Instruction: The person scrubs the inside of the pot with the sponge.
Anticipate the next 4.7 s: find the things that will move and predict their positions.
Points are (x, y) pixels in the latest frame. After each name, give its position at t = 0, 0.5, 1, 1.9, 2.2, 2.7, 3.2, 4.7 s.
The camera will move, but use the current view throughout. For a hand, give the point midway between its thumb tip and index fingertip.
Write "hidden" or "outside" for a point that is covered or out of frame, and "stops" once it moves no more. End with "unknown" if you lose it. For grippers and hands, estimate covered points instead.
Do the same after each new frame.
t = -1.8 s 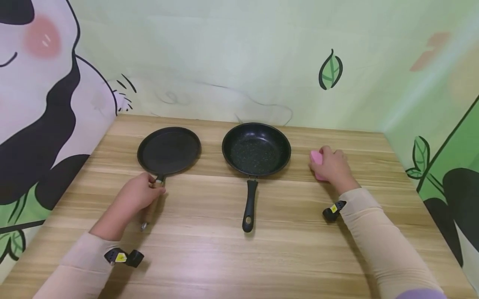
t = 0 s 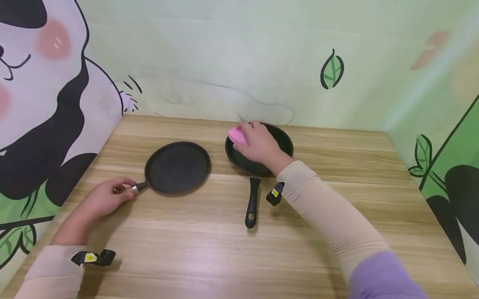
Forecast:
flat black pan with wooden handle: (178, 169) (176, 173) (175, 175) (175, 176) (175, 176) (175, 176) (177, 179) (177, 180)
pink sponge: (238, 137) (204, 148) (192, 159) (182, 190) (162, 197) (142, 186) (145, 168) (163, 174)
right hand: (234, 137) (204, 149) (194, 158) (187, 190) (168, 196) (150, 186) (154, 170) (169, 175)

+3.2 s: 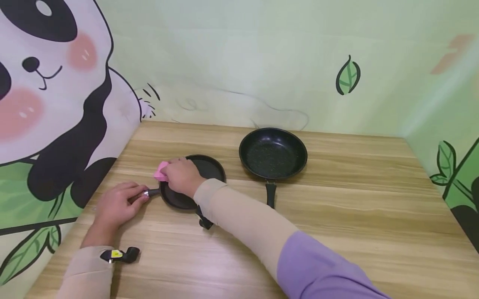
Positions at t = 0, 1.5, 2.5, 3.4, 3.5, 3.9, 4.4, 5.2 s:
pink sponge: (162, 172) (179, 178) (191, 174) (195, 185) (190, 187) (173, 193) (171, 182) (197, 180)
right hand: (170, 174) (184, 179) (194, 175) (198, 186) (193, 189) (179, 192) (178, 181) (201, 178)

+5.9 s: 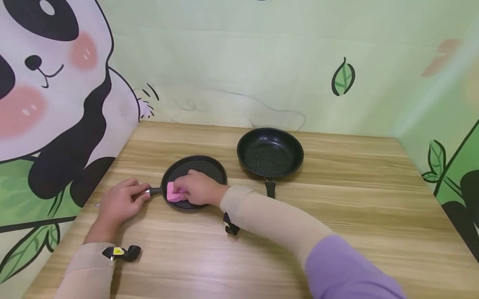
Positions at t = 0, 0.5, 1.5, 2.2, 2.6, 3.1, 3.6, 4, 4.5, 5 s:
pink sponge: (175, 192) (174, 180) (186, 189) (187, 174) (192, 182) (193, 186) (191, 188) (185, 192) stops
right hand: (180, 192) (180, 179) (191, 189) (190, 176) (195, 181) (197, 186) (195, 188) (189, 192) stops

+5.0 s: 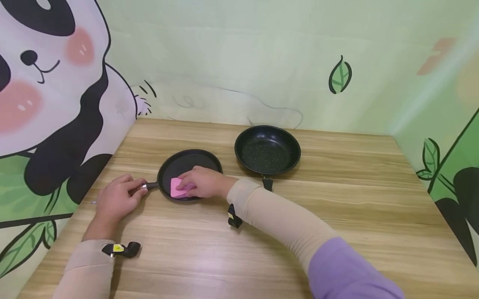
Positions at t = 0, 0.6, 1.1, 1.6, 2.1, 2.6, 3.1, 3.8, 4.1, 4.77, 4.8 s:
flat black pan with wooden handle: (189, 176) (190, 173) (190, 169) (191, 166) stops
pink sponge: (180, 188) (181, 185) (183, 181) (180, 178) (176, 175) (170, 162) (181, 152) (194, 163) (181, 171) (212, 144) (215, 142)
left hand: (151, 183) (152, 182) (154, 183) (160, 187) (164, 188) (164, 190) (164, 187) (165, 187) (165, 189) (170, 188) (170, 188)
right hand: (184, 189) (185, 186) (185, 183) (182, 180) (179, 176) (173, 162) (184, 155) (198, 166) (186, 172) (209, 143) (212, 141)

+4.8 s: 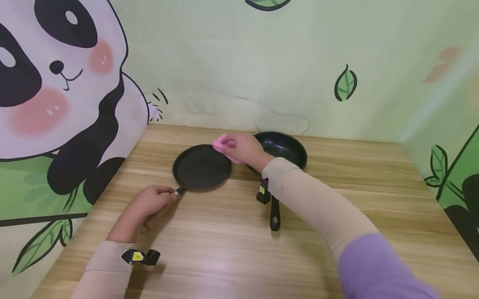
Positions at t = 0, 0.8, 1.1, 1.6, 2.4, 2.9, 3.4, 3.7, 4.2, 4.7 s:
flat black pan with wooden handle: (202, 168) (200, 159) (199, 157) (196, 153) stops
pink sponge: (224, 146) (288, 139) (294, 142) (299, 143) (302, 141) (304, 145) (303, 155) (291, 167) (250, 164) (248, 140)
left hand: (180, 191) (197, 184) (194, 182) (193, 178) (234, 172) (267, 185) (272, 189) (271, 189) (269, 191) (268, 193)
right hand: (221, 145) (278, 137) (286, 140) (291, 140) (293, 140) (297, 145) (296, 156) (286, 169) (248, 165) (247, 141)

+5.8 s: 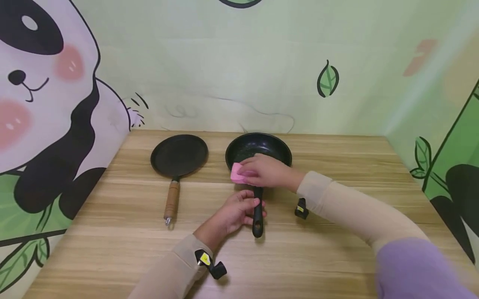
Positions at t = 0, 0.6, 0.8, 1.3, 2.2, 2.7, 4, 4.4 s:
pink sponge: (240, 174) (255, 136) (278, 135) (293, 138) (279, 145) (266, 153) (242, 171) (238, 170)
left hand: (255, 194) (254, 195) (255, 196) (255, 195) (233, 194) (226, 191) stops
right hand: (239, 173) (250, 138) (270, 137) (285, 139) (274, 148) (260, 156) (240, 172) (235, 172)

